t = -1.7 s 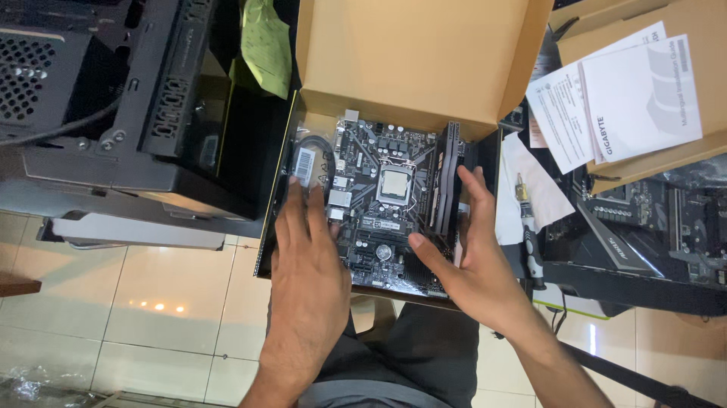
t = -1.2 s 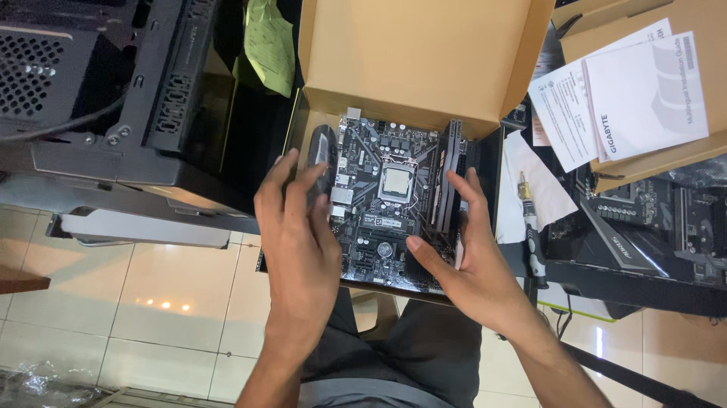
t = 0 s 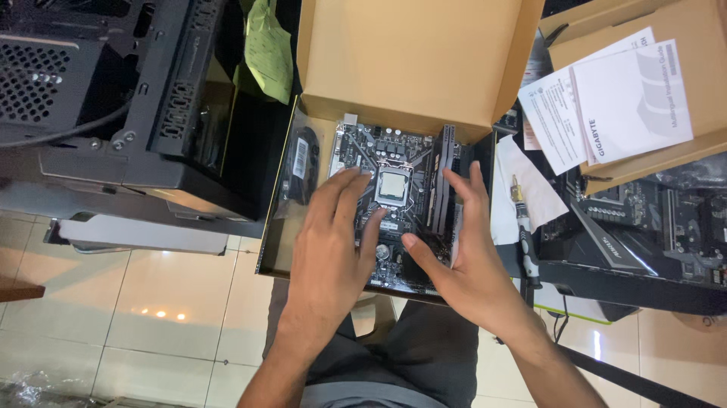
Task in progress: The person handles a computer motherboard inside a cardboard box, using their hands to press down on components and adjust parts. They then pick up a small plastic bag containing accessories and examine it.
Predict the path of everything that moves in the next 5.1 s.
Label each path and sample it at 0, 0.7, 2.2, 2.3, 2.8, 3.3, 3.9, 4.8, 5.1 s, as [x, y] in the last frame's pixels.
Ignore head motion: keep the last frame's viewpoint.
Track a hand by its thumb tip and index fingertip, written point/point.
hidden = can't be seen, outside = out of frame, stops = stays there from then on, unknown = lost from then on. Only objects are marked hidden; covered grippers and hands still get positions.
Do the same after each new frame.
left hand: [380, 210]/[366, 176] [376, 217]/[357, 164] [383, 220]/[359, 166] [383, 220]/[359, 167] stops
right hand: [409, 240]/[442, 172] [416, 223]/[442, 162] [431, 224]/[440, 177] [433, 213]/[442, 166] [437, 228]/[439, 182] [386, 172]/[368, 154] [375, 156]/[378, 147] [404, 144]/[376, 147] [423, 170]/[408, 149]

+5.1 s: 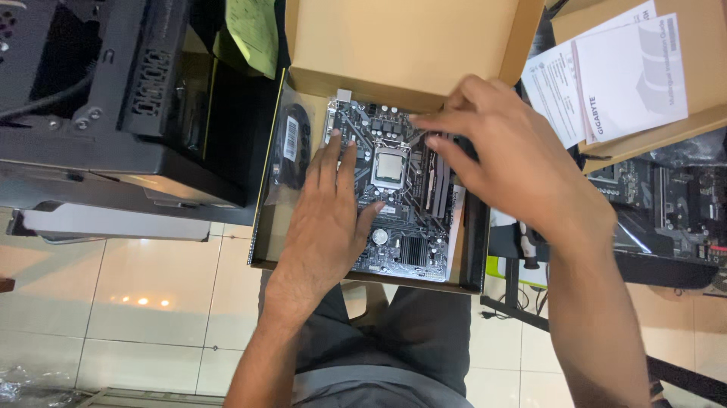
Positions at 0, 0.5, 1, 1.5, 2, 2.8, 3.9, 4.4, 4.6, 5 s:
left hand: [383, 201]/[354, 146] [388, 232]/[366, 195] [387, 237]/[351, 221] [384, 246]/[344, 217] [380, 247]/[346, 219] [380, 248]/[353, 220] [378, 244]/[354, 218] [377, 245]/[354, 222] [352, 224]/[347, 213] [342, 200]/[353, 176]
right hand: [430, 146]/[413, 123] [396, 259]/[405, 210] [382, 244]/[383, 200] [369, 210]/[363, 200] [359, 202]/[365, 202] [356, 198]/[362, 199] [358, 201]/[364, 201] [358, 191]/[363, 185] [376, 179]/[379, 175] [380, 185]/[365, 178]

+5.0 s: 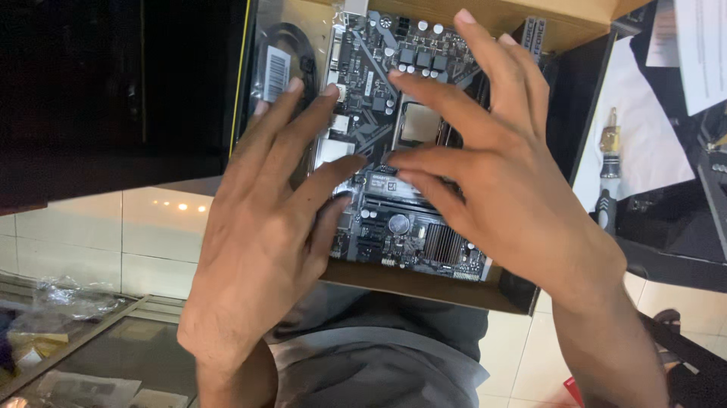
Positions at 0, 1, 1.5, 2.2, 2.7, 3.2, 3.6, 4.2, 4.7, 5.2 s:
left hand: [341, 193]/[358, 160] [365, 166]/[341, 192] [356, 171]/[330, 205] [346, 171]/[347, 160] [322, 182]/[347, 176] [329, 181]/[356, 172] [340, 183]/[350, 176] [346, 176]/[344, 176] [338, 176]/[346, 178] [358, 186]/[347, 178]
right hand: [399, 172]/[379, 158] [377, 172]/[390, 172] [374, 173]/[391, 170] [370, 178]/[391, 118] [367, 178]/[387, 124] [373, 173]/[385, 128] [374, 176]/[386, 134] [375, 182]/[387, 127] [375, 180]/[388, 132] [373, 181]/[389, 133]

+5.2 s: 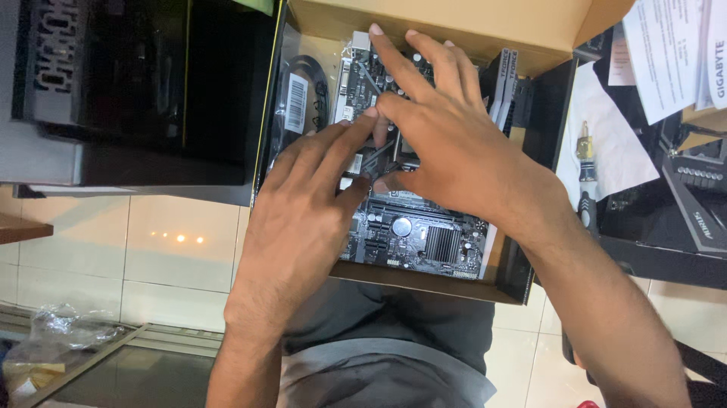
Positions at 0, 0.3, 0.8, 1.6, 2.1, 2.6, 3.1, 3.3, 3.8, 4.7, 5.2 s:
left hand: [367, 185]/[358, 179] [366, 183]/[358, 169] [370, 186]/[360, 170] [357, 184]/[344, 196] [351, 184]/[338, 205] [358, 195]/[352, 201] [348, 184]/[342, 204] [350, 182]/[338, 205] [356, 185]/[336, 212] [352, 184]/[353, 178] [320, 180]/[366, 145]
right hand: [379, 185]/[393, 142] [382, 195]/[383, 180] [375, 186]/[380, 187] [386, 187]/[387, 188] [389, 188]/[388, 190] [392, 197]/[392, 186] [395, 203]/[392, 187] [393, 203]/[393, 186] [393, 205]/[395, 189] [392, 206]/[398, 187] [387, 207]/[392, 183]

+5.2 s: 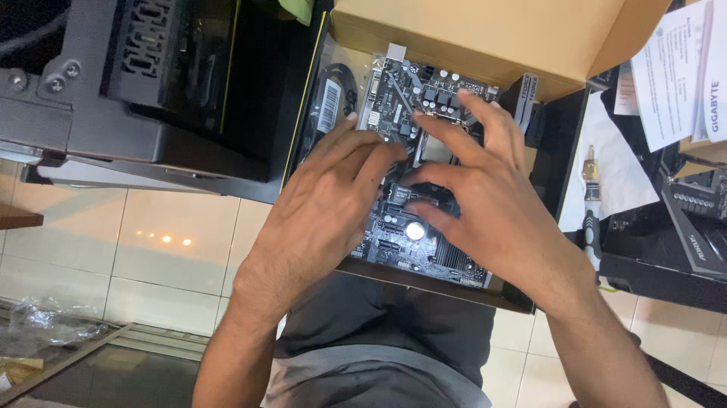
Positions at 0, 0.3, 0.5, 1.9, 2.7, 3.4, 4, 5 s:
left hand: [349, 182]/[397, 152] [349, 186]/[392, 161] [378, 190]/[388, 183] [377, 189]/[366, 200] [378, 187]/[365, 199] [380, 191]/[377, 195] [422, 243]/[381, 210] [418, 244]/[389, 201]
right hand: [407, 212]/[413, 190] [401, 208]/[408, 189] [398, 207]/[404, 188] [404, 205]/[407, 199] [415, 206]/[411, 199] [400, 191]/[405, 189] [401, 182]/[404, 180] [379, 187]/[392, 188]

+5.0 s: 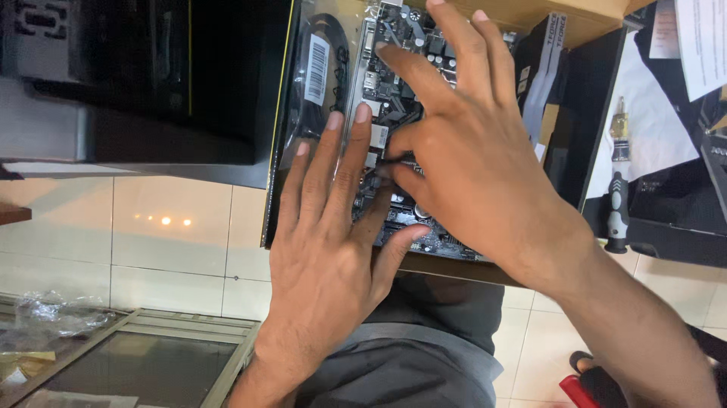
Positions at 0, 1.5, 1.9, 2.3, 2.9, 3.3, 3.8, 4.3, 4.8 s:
left hand: [433, 230]/[395, 179] [426, 223]/[391, 185] [421, 220]/[388, 185] [424, 220]/[389, 193] [427, 224]/[404, 175] [468, 306]/[402, 162] [453, 272]/[402, 175] [458, 271]/[403, 175] [458, 274]/[404, 174]
right hand: [382, 163]/[398, 163] [401, 158]/[404, 157] [405, 153]/[412, 157] [402, 159]/[398, 161] [401, 162]/[391, 161] [404, 175]/[390, 181] [408, 177]/[381, 168] [399, 177]/[390, 170] [396, 169]/[395, 174]

